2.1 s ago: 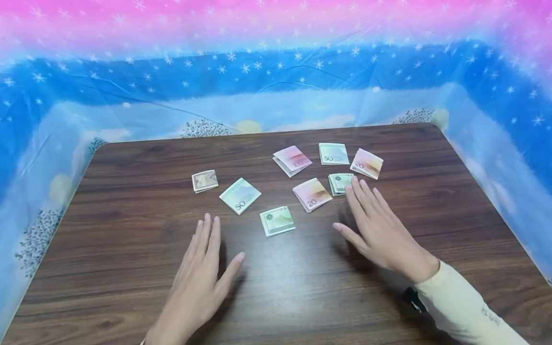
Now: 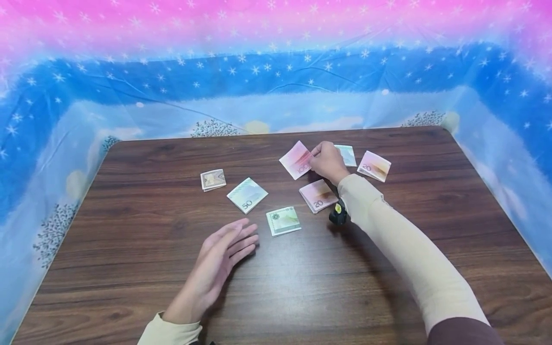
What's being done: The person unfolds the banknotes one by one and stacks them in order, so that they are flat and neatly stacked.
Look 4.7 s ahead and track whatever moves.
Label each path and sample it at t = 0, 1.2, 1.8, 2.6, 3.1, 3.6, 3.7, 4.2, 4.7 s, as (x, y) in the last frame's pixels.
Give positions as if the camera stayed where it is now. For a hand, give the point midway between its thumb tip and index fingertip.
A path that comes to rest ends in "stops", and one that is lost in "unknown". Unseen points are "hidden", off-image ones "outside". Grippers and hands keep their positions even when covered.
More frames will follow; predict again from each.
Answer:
pink 100 banknote: (296, 160) (293, 224) (299, 231) (300, 241) (305, 247) (304, 260) stops
left hand: (242, 221) (273, 227) (283, 227) (281, 230) (268, 241) (266, 251) (266, 251) (264, 239) (257, 234)
right hand: (306, 161) (307, 224) (297, 229) (305, 233) (316, 237) (320, 249) (320, 248) (326, 216) (342, 162)

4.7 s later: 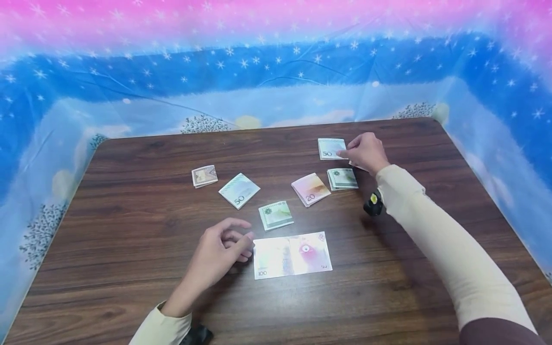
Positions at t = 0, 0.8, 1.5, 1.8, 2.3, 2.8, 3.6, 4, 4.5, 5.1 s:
green 50 banknote: (332, 149) (330, 148) (323, 163) (302, 202) (280, 223) (282, 223) (290, 228) (288, 235) (291, 250) (292, 253)
left hand: (249, 230) (250, 231) (255, 227) (262, 223) (265, 225) (275, 223) (261, 224) (258, 231) (260, 242) (253, 233)
right hand: (334, 156) (333, 153) (330, 166) (312, 201) (292, 220) (277, 227) (299, 221) (302, 224) (306, 237) (306, 230)

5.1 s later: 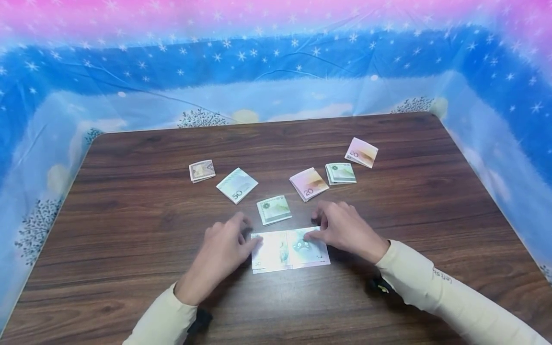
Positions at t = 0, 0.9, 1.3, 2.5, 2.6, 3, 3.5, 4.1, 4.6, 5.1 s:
green 50 banknote: (237, 185) (245, 183) (249, 182) (261, 204) (260, 208) (267, 207) (271, 212) (284, 222) (288, 236) (290, 248)
left hand: (251, 228) (241, 198) (244, 197) (243, 205) (247, 208) (257, 206) (265, 208) (251, 219) (253, 230) (256, 237)
right hand: (304, 225) (263, 179) (258, 178) (273, 200) (274, 204) (267, 209) (272, 213) (299, 217) (309, 232) (309, 233)

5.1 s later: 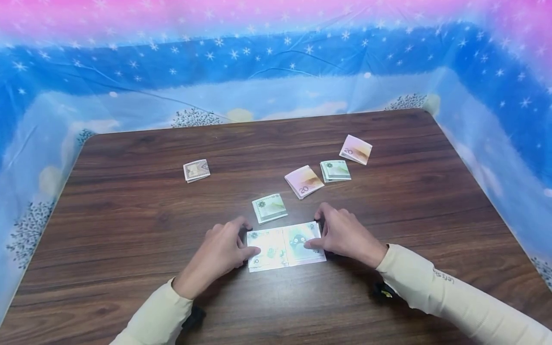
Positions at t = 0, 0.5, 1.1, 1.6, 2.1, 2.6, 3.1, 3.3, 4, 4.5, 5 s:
pink-brown 20 banknote: (304, 181) (304, 181) (298, 184) (303, 177) (273, 209) (270, 211) (272, 211) (275, 211) (284, 238) (286, 247) (286, 248)
left hand: (252, 236) (249, 223) (247, 224) (245, 212) (259, 208) (262, 206) (254, 207) (247, 209) (253, 234) (254, 240) (251, 223)
right hand: (305, 230) (310, 186) (303, 187) (310, 177) (286, 206) (269, 212) (281, 209) (288, 208) (299, 225) (300, 230) (333, 180)

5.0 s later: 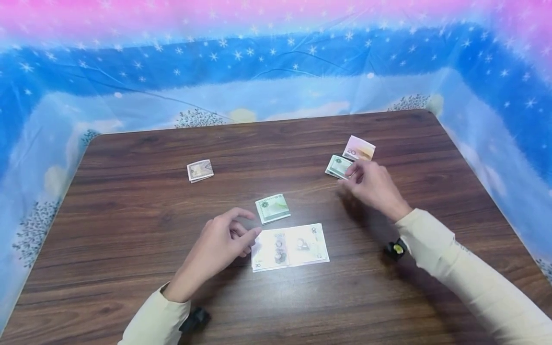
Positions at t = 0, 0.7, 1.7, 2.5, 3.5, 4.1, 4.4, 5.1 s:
pink-brown 20 banknote: (359, 149) (359, 151) (344, 153) (283, 214) (283, 215) (284, 219) (283, 219) (287, 244)
left hand: (254, 223) (244, 218) (250, 214) (266, 214) (258, 210) (251, 216) (250, 217) (257, 237)
right hand: (336, 180) (359, 153) (351, 149) (291, 205) (291, 211) (296, 215) (298, 214) (307, 233)

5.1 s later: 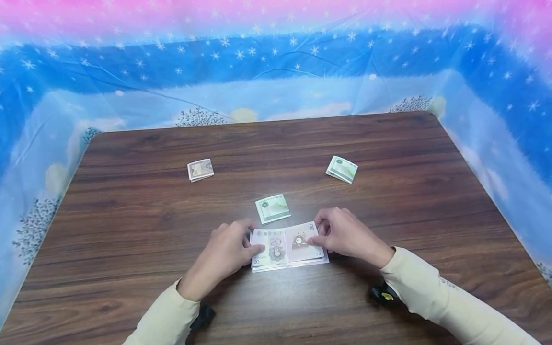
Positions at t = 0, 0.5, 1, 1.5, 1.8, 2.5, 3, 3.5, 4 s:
green 2 banknote: (342, 169) (342, 169) (342, 170) (339, 172) (327, 177) (281, 218) (277, 213) (274, 217) (281, 218)
left hand: (257, 237) (255, 231) (247, 221) (246, 217) (249, 213) (263, 214) (270, 212) (266, 212) (253, 215)
right hand: (307, 234) (314, 216) (342, 170) (341, 170) (331, 173) (289, 209) (273, 216) (277, 215) (293, 211)

